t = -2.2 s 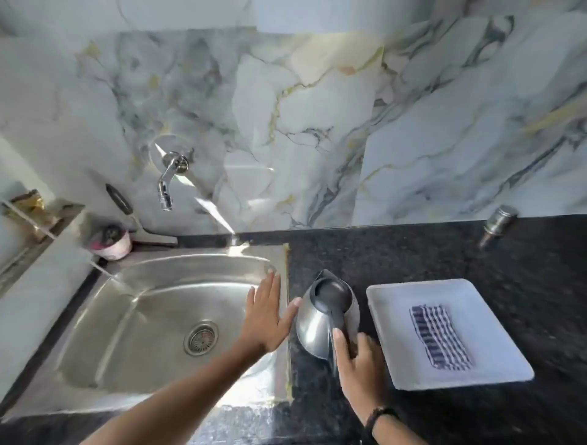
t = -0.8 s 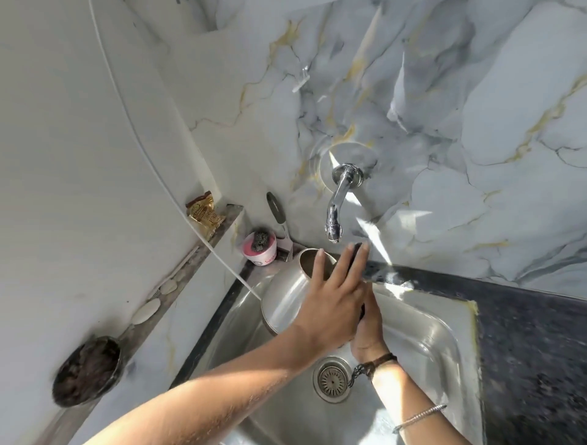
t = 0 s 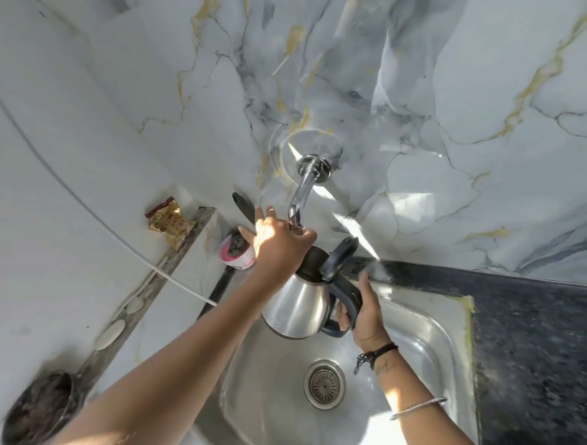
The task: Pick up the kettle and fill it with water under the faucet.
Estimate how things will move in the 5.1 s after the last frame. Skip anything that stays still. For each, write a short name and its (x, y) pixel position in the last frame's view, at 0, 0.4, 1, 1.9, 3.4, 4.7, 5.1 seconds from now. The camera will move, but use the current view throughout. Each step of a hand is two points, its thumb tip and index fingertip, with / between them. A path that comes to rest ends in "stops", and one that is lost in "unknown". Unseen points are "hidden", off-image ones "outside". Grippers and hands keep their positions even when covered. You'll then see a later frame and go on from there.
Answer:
steel kettle with black lid and handle: (302, 294) (296, 291) (303, 294) (306, 299) (308, 303) (310, 301) (325, 319)
left hand: (307, 232)/(295, 246) (295, 230)/(293, 216) (264, 221)/(242, 178) (264, 232)/(244, 188) (271, 233)/(255, 198) (316, 233)/(289, 230) (309, 253)/(295, 216)
right hand: (359, 274)/(332, 308) (354, 264)/(333, 288) (359, 263)/(337, 274) (363, 267)/(338, 278) (367, 270)/(350, 310) (365, 269)/(341, 273) (383, 282)/(354, 301)

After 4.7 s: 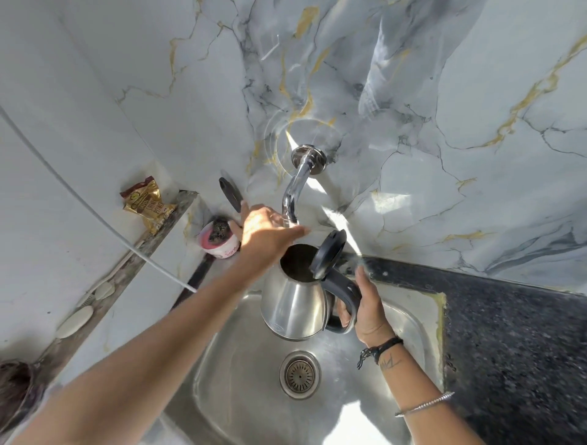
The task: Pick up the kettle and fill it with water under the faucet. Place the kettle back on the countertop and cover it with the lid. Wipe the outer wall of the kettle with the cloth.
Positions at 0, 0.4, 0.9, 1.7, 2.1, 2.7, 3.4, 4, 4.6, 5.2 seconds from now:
steel kettle with black lid and handle: (299, 293) (316, 311) (461, 431) outside outside outside outside outside outside outside
left hand: (310, 225)/(283, 221) (310, 244)/(297, 205) outside/(448, 325) outside outside outside outside outside outside outside
right hand: (356, 263)/(330, 266) (376, 277)/(343, 294) (585, 405)/outside outside outside outside outside outside outside outside

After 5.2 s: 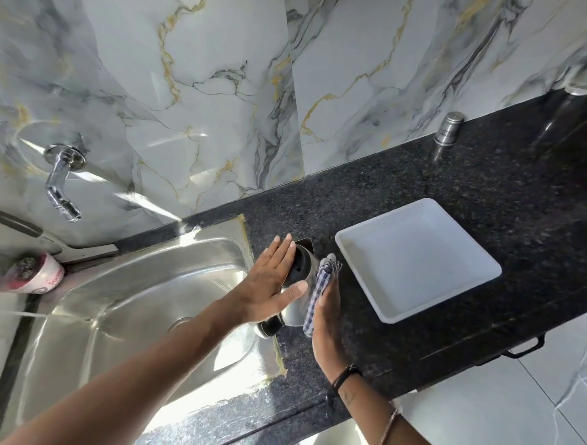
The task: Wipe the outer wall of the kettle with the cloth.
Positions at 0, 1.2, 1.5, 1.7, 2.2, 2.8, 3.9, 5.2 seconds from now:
steel kettle with black lid and handle: (298, 288) (300, 278) (306, 275) (306, 274) (304, 271) (286, 268) (276, 262) (254, 268)
blue and white checkered cloth: (319, 292) (318, 274) (323, 290) (324, 288) (340, 281) (368, 265) (291, 263) hidden
left hand: (308, 283)/(294, 240) (308, 248)/(296, 229) (309, 251)/(297, 229) (313, 248)/(296, 228) (285, 293)/(318, 247) (315, 229)/(281, 234) (283, 236)/(288, 225) (255, 221)/(279, 223)
right hand: (325, 283)/(328, 268) (308, 299)/(324, 269) (325, 282)/(337, 272) (332, 276)/(337, 268) (347, 277)/(340, 265) (379, 254)/(369, 243) (282, 281)/(306, 263) unknown

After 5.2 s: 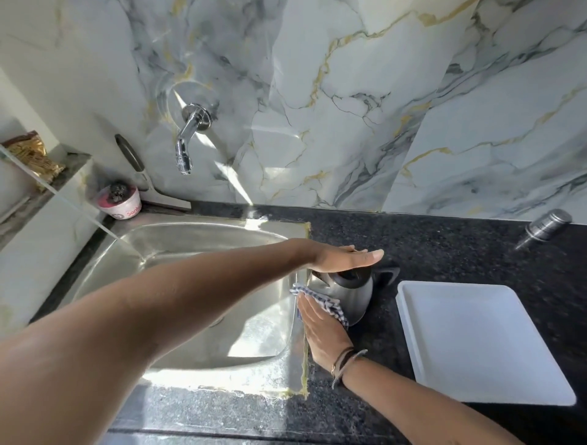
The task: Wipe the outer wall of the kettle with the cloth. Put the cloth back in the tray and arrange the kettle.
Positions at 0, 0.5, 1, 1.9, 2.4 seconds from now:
blue and white checkered cloth: hidden (326, 294) (335, 295) (479, 343) (470, 349)

